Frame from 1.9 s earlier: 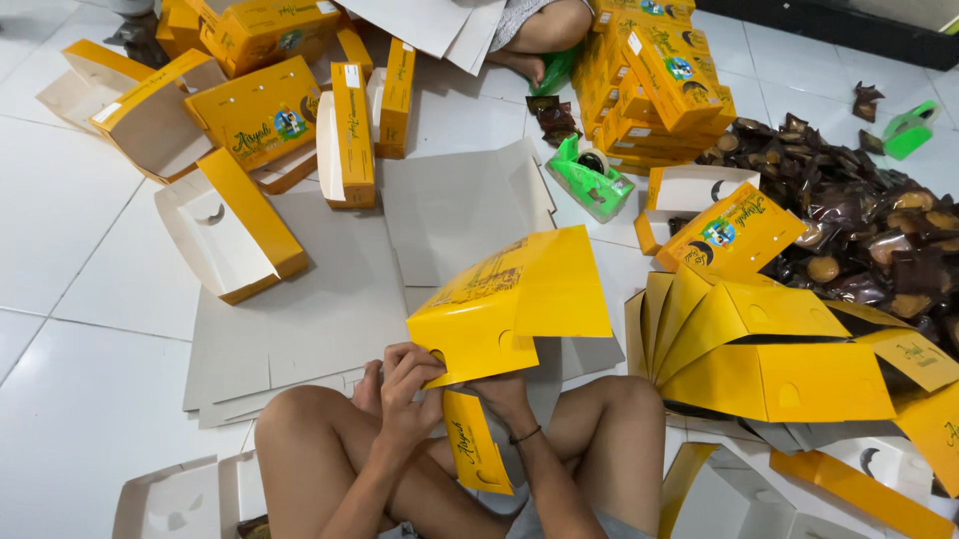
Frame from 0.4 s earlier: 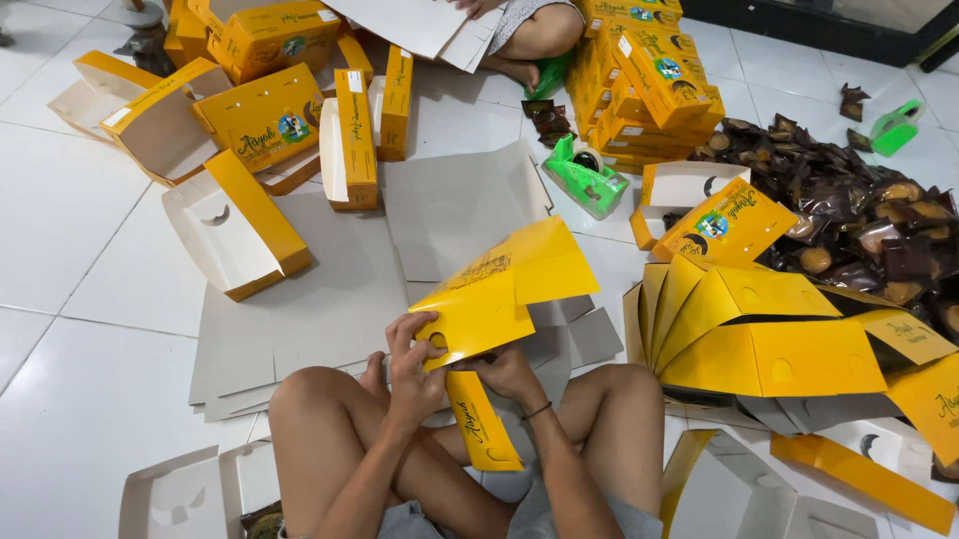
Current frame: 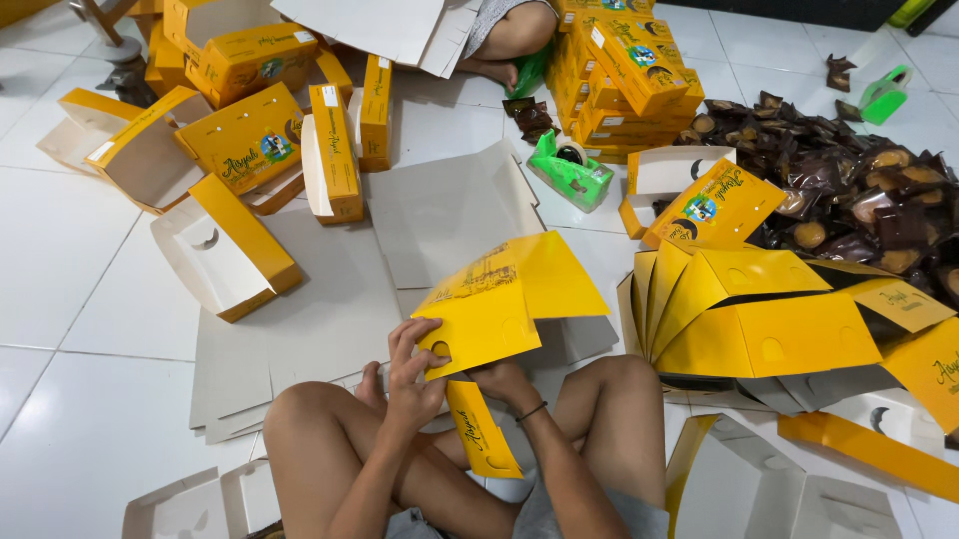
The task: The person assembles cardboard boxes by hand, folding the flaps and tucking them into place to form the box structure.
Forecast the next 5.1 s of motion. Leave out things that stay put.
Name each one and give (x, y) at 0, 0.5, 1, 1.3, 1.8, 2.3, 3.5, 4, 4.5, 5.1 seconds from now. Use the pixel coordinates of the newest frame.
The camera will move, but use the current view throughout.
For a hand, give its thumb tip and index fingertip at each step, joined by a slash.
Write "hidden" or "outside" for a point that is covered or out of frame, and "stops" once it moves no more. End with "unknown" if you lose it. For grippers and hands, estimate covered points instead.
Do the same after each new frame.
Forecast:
yellow cardboard box: (494, 322) (492, 319) (477, 307) (493, 313) (477, 320) (482, 324) (490, 315) (495, 310) (493, 309) (473, 316)
left hand: (455, 367)/(452, 370) (450, 372)/(444, 378) (437, 364)/(430, 360) (440, 360)/(447, 351) (426, 358)/(436, 363) (430, 349)/(435, 352) (415, 380)/(443, 342) (472, 331)/(466, 291) (493, 343)/(498, 335) (448, 333)/(446, 345)
right hand: (460, 377)/(454, 356) (454, 374)/(449, 366) (441, 370)/(436, 353) (454, 363)/(451, 343) (445, 368)/(440, 353) (442, 367)/(440, 355) (451, 355)/(441, 348) (437, 358)/(436, 325) (564, 317)/(575, 288) (476, 350)/(475, 346)

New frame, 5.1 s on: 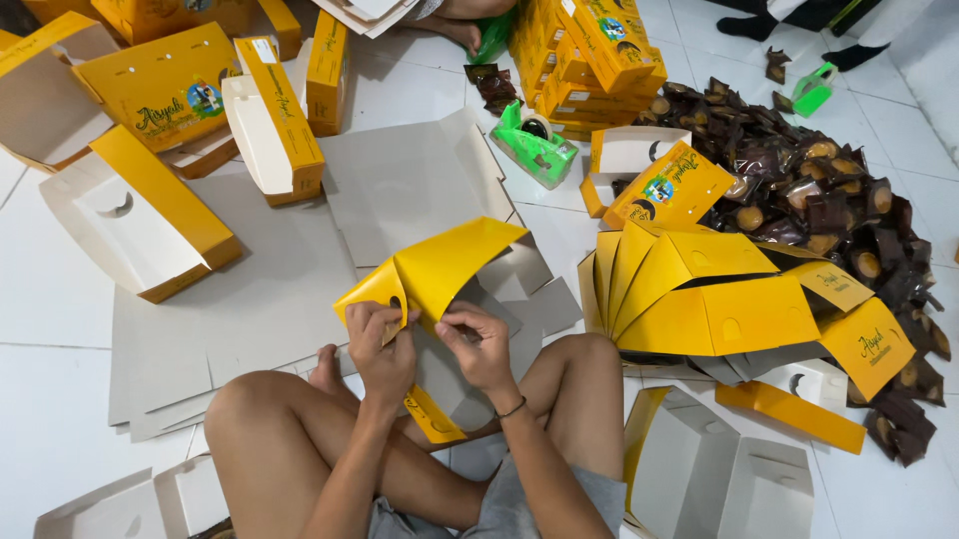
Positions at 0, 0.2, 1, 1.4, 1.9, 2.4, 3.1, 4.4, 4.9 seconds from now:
yellow cardboard box: (435, 296) (438, 293) (438, 298) (438, 303) (431, 297) (447, 289) (418, 327) (458, 293) (355, 319)
left hand: (408, 314)/(406, 328) (416, 319)/(414, 332) (430, 329)/(426, 341) (430, 334)/(417, 353) (422, 335)/(418, 329) (438, 340)/(449, 313) (329, 318)/(291, 278) (399, 331)/(395, 310) (360, 379)/(403, 316)
right hand: (438, 332)/(437, 327) (429, 341)/(433, 330) (435, 350)/(431, 332) (433, 352)/(435, 336) (448, 332)/(440, 317) (445, 330)/(435, 303) (502, 297)/(560, 267) (583, 280)/(587, 273) (426, 349)/(433, 320)

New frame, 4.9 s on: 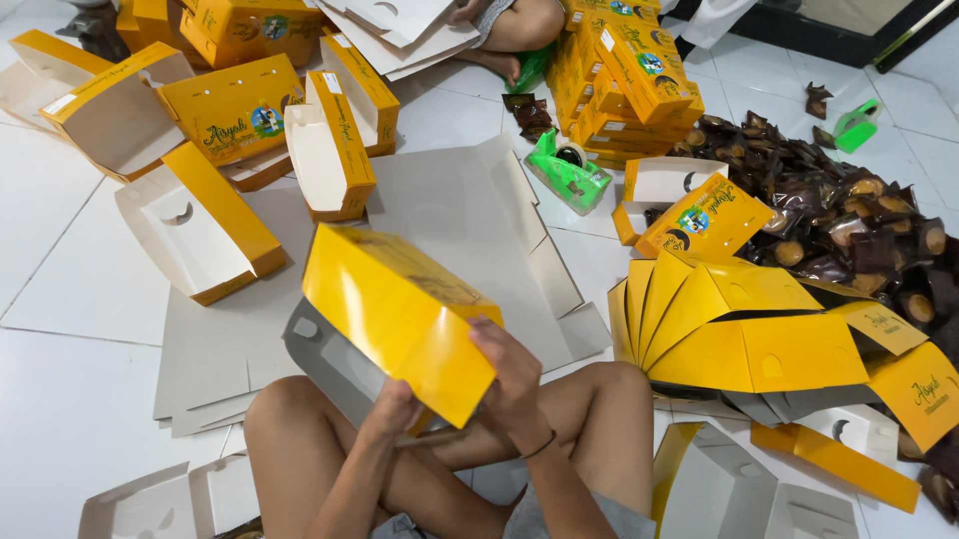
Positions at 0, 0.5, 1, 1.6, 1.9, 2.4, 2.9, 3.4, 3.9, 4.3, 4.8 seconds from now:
yellow cardboard box: (397, 329) (402, 321) (398, 315) (398, 321) (399, 314) (405, 309) (391, 303) (398, 295) (393, 290) (399, 293) (402, 295)
left hand: (399, 388)/(442, 329) (440, 342)/(436, 344) (433, 345)/(441, 347) (460, 366)/(468, 371) (445, 356)/(453, 341) (416, 340)/(428, 359) (359, 345)/(392, 330) (376, 333)/(426, 332) (448, 350)/(463, 350) (453, 358)/(472, 358) (430, 352)/(440, 337)
right hand: (463, 362)/(472, 334) (517, 337)/(504, 330) (494, 344)/(492, 346) (459, 369)/(458, 365) (462, 372)/(460, 352) (428, 374)/(417, 338) (396, 392)/(480, 317) (446, 353)/(496, 301) (458, 357)/(461, 319) (468, 355)/(468, 332) (481, 346)/(470, 343)

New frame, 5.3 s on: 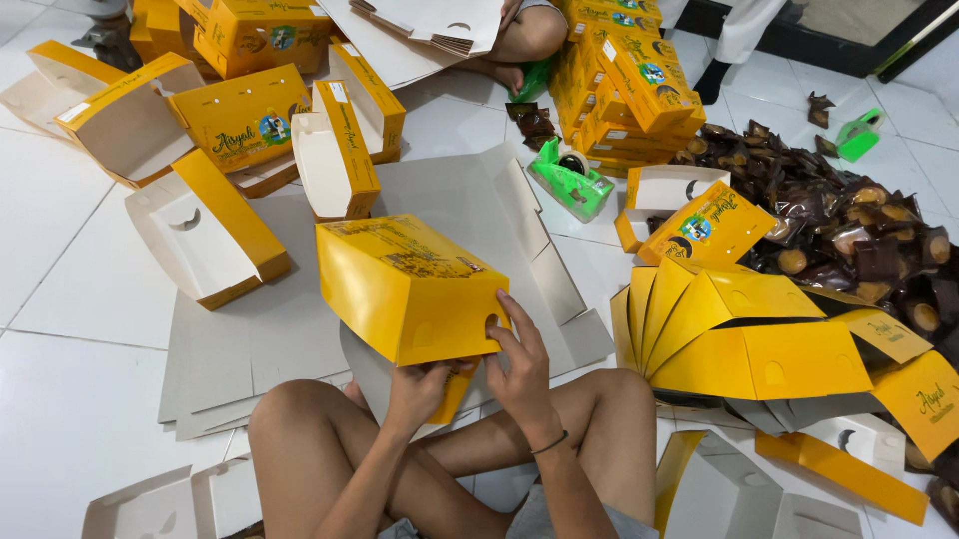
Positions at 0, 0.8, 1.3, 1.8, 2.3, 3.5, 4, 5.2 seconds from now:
yellow cardboard box: (412, 304) (421, 311) (425, 319) (414, 329) (425, 325) (418, 321) (412, 325) (413, 316)
left hand: (453, 364)/(459, 352) (472, 361)/(474, 354) (478, 363)/(476, 356) (461, 367)/(455, 344) (467, 368)/(463, 349) (456, 360)/(459, 354) (463, 356)/(466, 330) (449, 350)/(439, 326)
right hand: (495, 350)/(487, 350) (494, 350)/(483, 357) (498, 357)/(488, 357) (496, 364)/(470, 362) (506, 367)/(483, 360) (474, 357)/(468, 347) (460, 361)/(459, 324) (431, 384)/(484, 311)

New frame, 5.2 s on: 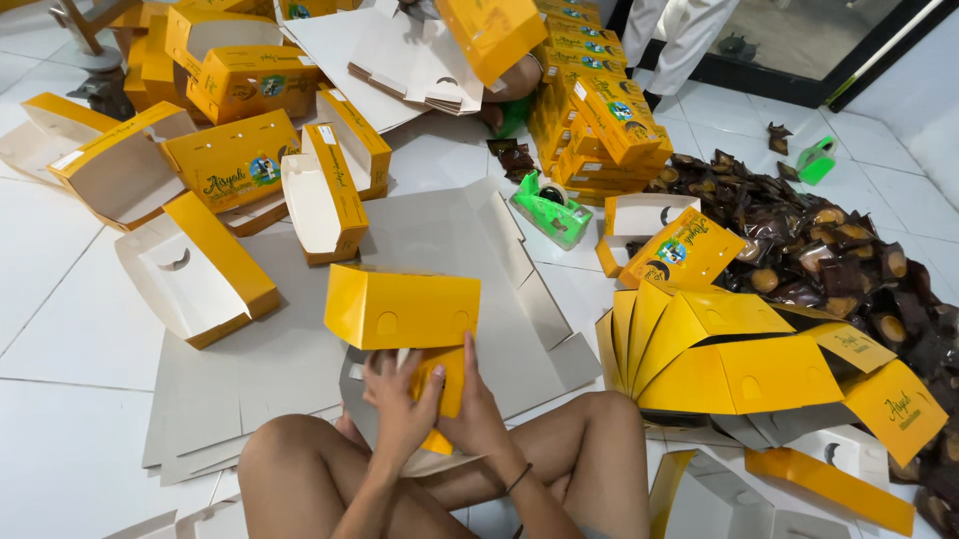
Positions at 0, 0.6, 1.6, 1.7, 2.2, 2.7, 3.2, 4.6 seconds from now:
yellow cardboard box: (405, 347) (430, 336) (435, 325) (432, 327) (420, 320) (405, 316) (412, 314) (384, 317)
left hand: (440, 380)/(430, 357) (447, 376)/(472, 391) (487, 409)/(494, 406) (453, 385)/(434, 423) (481, 402)/(492, 400) (470, 389)/(475, 382) (468, 392)/(474, 385) (453, 389)/(463, 397)
right hand: (423, 415)/(473, 341) (459, 413)/(482, 352) (529, 362)/(523, 358) (529, 355)/(520, 356) (492, 383)/(499, 358) (466, 389)/(483, 371) (472, 387)/(490, 375) (477, 379)/(474, 354)

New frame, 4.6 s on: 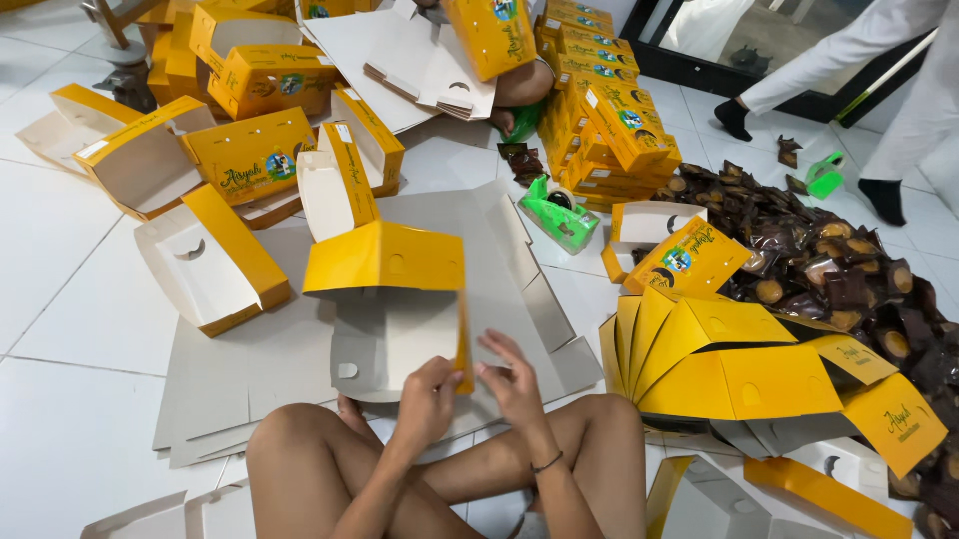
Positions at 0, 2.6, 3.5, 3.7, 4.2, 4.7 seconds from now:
yellow cardboard box: (393, 308) (509, 408) (491, 376) (551, 312) (442, 329) (465, 358)
left hand: (457, 381)/(466, 389) (462, 405)/(495, 391) (421, 367)/(446, 363) (434, 430)/(462, 348) (391, 350)/(395, 368) (403, 367)/(409, 384)
right hand: (481, 373)/(478, 348) (480, 424)/(511, 403) (530, 341)/(532, 354) (570, 335)/(565, 341) (489, 372)/(493, 347) (494, 387)/(490, 347)

